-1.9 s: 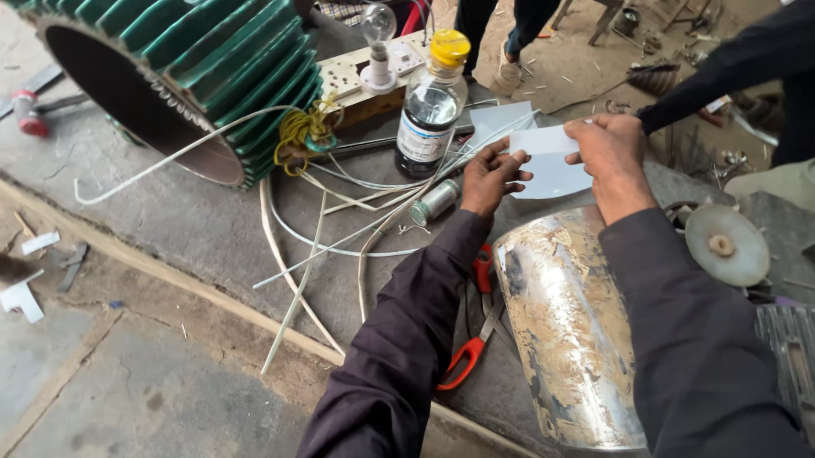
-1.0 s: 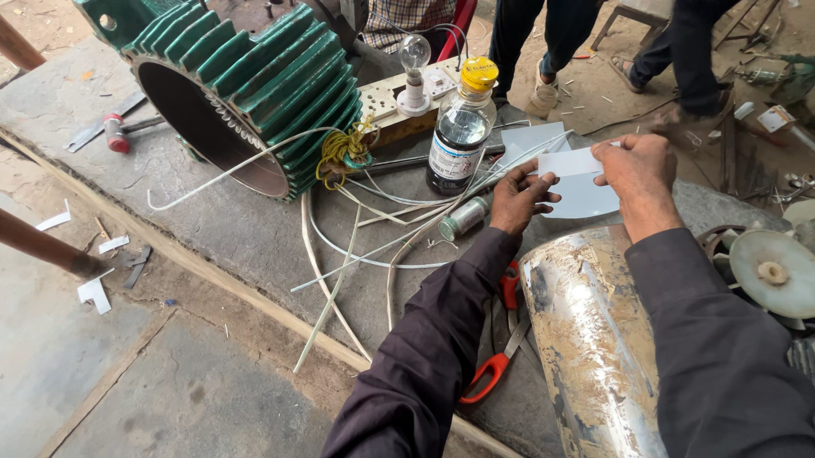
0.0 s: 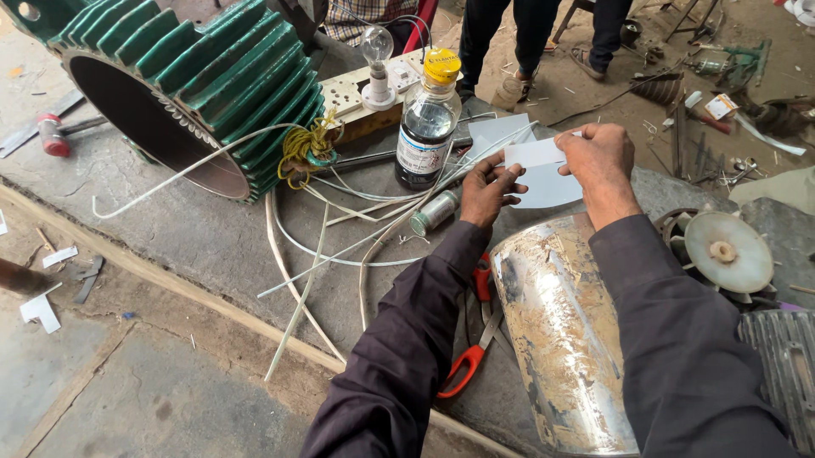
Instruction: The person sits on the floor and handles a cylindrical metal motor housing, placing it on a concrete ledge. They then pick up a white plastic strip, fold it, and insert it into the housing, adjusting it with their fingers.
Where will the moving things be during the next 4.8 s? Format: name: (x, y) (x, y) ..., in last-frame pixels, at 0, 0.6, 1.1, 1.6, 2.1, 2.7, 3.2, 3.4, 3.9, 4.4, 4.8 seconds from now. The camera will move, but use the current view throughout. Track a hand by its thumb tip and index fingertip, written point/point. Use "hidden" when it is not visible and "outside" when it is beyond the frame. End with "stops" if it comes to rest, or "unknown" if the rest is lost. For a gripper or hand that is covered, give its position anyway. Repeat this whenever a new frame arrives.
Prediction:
white plastic strip: (535, 153) (534, 153) (530, 154) (549, 151) outside outside outside outside outside outside outside
left hand: (515, 168)/(508, 154) (514, 167)/(505, 153) (510, 170)/(503, 156) (492, 161)/(502, 162) outside outside outside outside outside outside outside
right hand: (560, 139)/(561, 142) (559, 142)/(558, 141) (555, 142)/(557, 140) (598, 163)/(594, 159) outside outside outside outside outside outside outside

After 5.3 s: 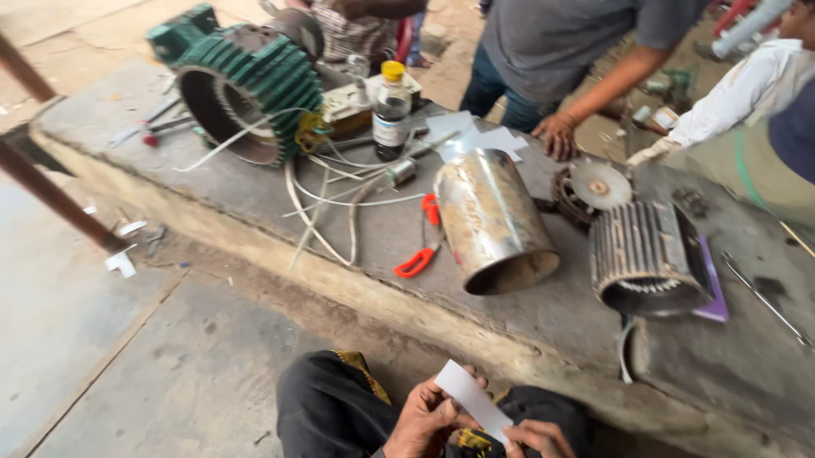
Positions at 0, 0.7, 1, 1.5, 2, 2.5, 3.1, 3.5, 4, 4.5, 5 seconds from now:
white plastic strip: (474, 399) (468, 256) (459, 212) (446, 138) (445, 139) (453, 138) (451, 137) (452, 137) (452, 139) (449, 137) (466, 139)
left hand: (455, 402)/(470, 373) (448, 239)/(454, 225) (437, 198)/(449, 191) (407, 177)/(418, 171) (431, 149)/(429, 123) (432, 143)/(428, 138) (431, 141)/(425, 136) (431, 144)/(429, 139) (429, 146)/(425, 137) (434, 148)/(431, 137) (439, 151)/(445, 129)
right hand: (510, 435)/(510, 430) (492, 283)/(501, 272) (473, 237)/(471, 220) (462, 149)/(465, 142) (464, 146)/(465, 141) (475, 144)/(478, 139) (475, 142)/(477, 139) (475, 141)/(477, 137) (469, 143)/(470, 136) (459, 140)/(460, 135) (490, 140)/(494, 137)

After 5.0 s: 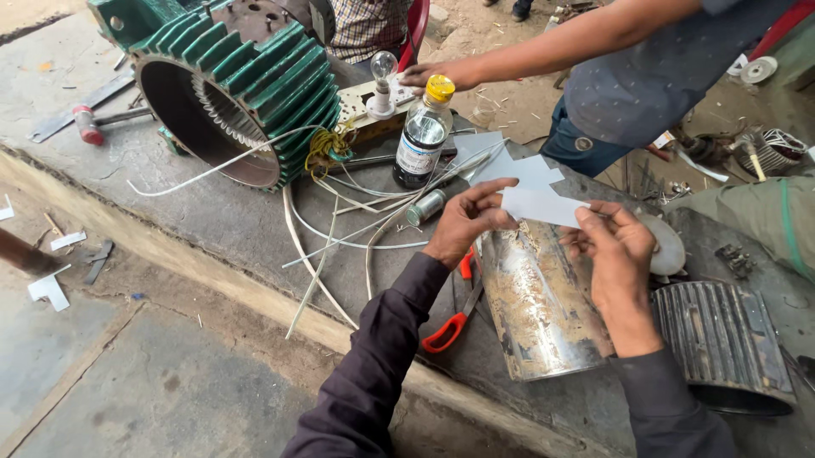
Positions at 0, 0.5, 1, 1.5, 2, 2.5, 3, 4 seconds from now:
white plastic strip: (545, 206) (543, 206) (536, 212) (573, 279) (622, 457) outside outside outside
left hand: (508, 220)/(514, 185) (525, 204)/(532, 171) (514, 201)/(535, 180) (550, 265)/(560, 241) (575, 405)/(599, 370) outside/(610, 438) outside outside
right hand: (582, 214)/(582, 209) (575, 223)/(574, 219) (521, 247)/(546, 192) (571, 296)/(590, 269) outside outside outside outside

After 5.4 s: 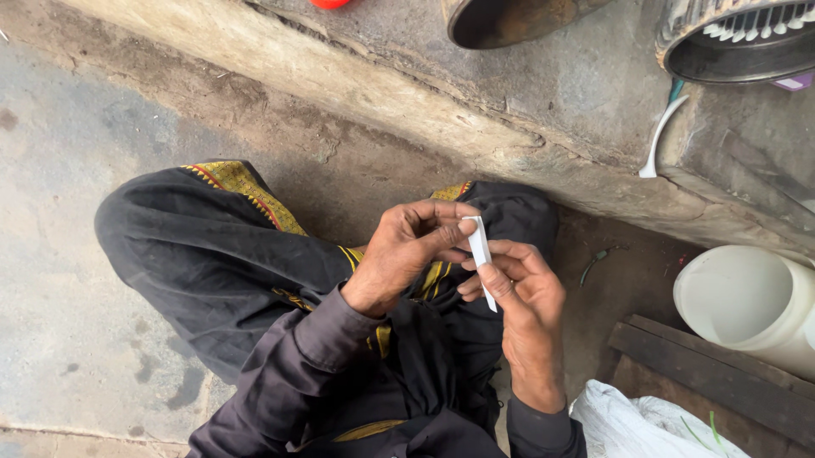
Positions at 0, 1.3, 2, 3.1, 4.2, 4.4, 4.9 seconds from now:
white plastic strip: (483, 261) (522, 273) (546, 269) (787, 219) (671, 209) (609, 117) (608, 43)
left hand: (465, 227)/(474, 216) (468, 240)/(477, 226) (479, 229)/(485, 210) (470, 290)/(476, 267) (329, 268)/(343, 240) outside outside
right hand: (487, 267)/(486, 245) (490, 274)/(523, 241) (515, 250)/(529, 232) (757, 202)/(717, 150) (616, 191)/(638, 169) (580, 106)/(591, 93) (584, 32)/(595, 25)

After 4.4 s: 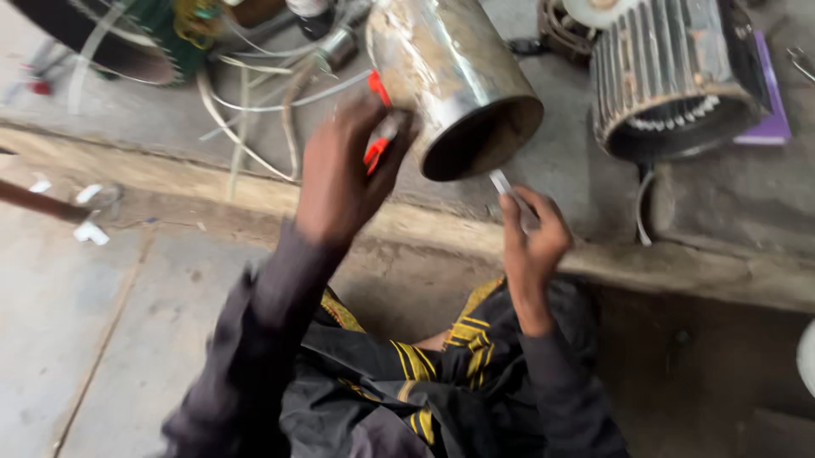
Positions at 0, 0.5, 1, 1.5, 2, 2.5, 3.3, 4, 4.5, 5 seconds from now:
white plastic strip: (513, 200) (517, 160) (523, 158) (524, 157) hidden hidden (472, 152) stops
left hand: (402, 152)/(390, 132) (479, 68)/(466, 48) (321, 271)/(325, 261) (336, 279)/(338, 270) (336, 276)/(339, 267) (337, 275)/(342, 268) (387, 334)/(387, 325) outside (459, 405)/(455, 388) (350, 345)/(351, 331)
right hand: (510, 198)/(518, 189) (513, 156)/(518, 151) (512, 146)/(520, 144) (515, 144)/(523, 140) (512, 164)/(528, 125) (514, 144)/(526, 130) (477, 285)/(506, 260) (469, 449)/(491, 454) (461, 438)/(472, 425) (456, 235)/(475, 211)

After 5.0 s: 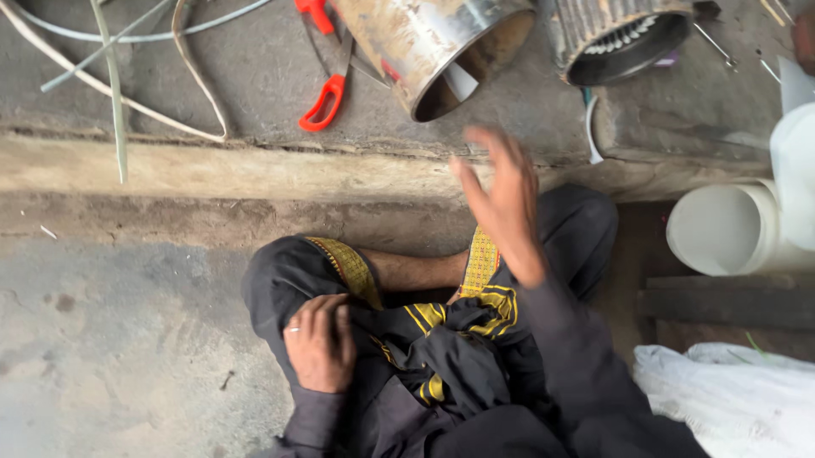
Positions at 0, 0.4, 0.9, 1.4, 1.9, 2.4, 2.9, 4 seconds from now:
white plastic strip: (460, 81) (450, 81) (462, 70) (456, 67) (509, 154) (527, 202) (509, 206) (518, 222)
left hand: (353, 308)/(350, 294) (348, 306)/(344, 294) (359, 295)/(357, 286) (361, 290)/(358, 280) (423, 255)/(417, 233) (477, 195)/(478, 184) (475, 207)/(471, 199) (481, 221)/(480, 208)
right hand: (458, 164)/(474, 136) (437, 87)/(458, 57) (449, 65)/(454, 57) (450, 78)/(463, 62) (496, 171)/(525, 138) (578, 227)/(588, 192) (501, 239)/(520, 191) (500, 221)/(508, 208)

